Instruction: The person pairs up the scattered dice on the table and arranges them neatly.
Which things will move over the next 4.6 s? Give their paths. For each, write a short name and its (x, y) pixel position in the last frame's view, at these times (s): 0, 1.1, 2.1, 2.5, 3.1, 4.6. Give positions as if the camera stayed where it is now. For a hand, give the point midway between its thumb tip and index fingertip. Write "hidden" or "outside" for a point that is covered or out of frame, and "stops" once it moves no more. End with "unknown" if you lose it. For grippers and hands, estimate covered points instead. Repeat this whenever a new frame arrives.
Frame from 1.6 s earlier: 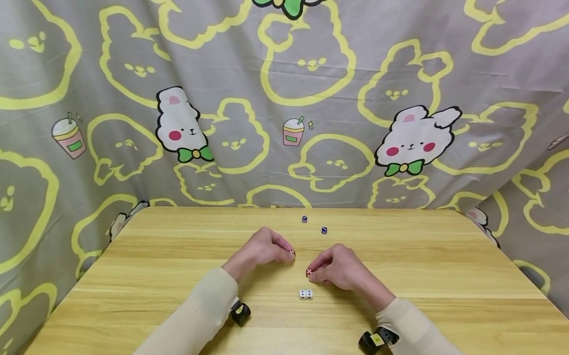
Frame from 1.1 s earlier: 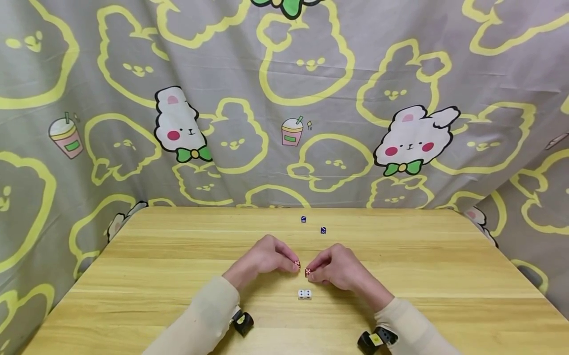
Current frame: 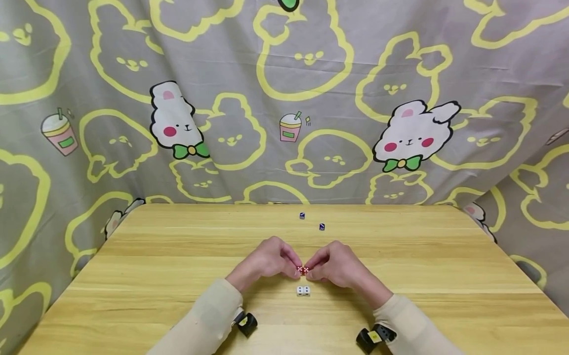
right hand: (307, 277) (306, 277) (309, 270) (313, 259) (321, 244) (323, 229)

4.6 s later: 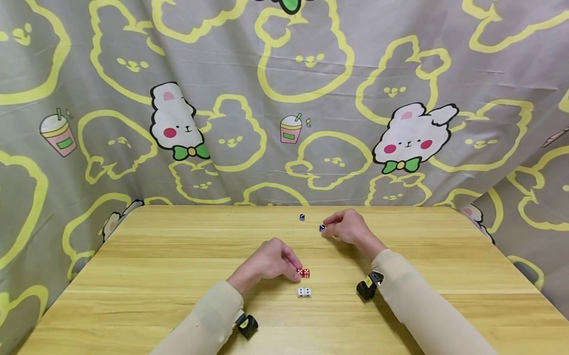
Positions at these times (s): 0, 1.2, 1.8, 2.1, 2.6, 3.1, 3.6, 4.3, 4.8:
blue die: (322, 228) (322, 228) (320, 231) (318, 234) (311, 243) (309, 252) stops
right hand: (324, 230) (323, 231) (320, 233) (318, 237) (311, 248) (309, 256) stops

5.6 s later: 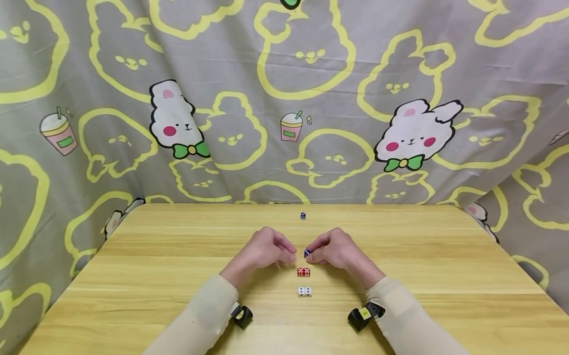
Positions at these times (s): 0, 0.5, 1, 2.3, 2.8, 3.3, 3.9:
left hand: (296, 259) (295, 233) (297, 221) (304, 216) (305, 217) (304, 217) (302, 223)

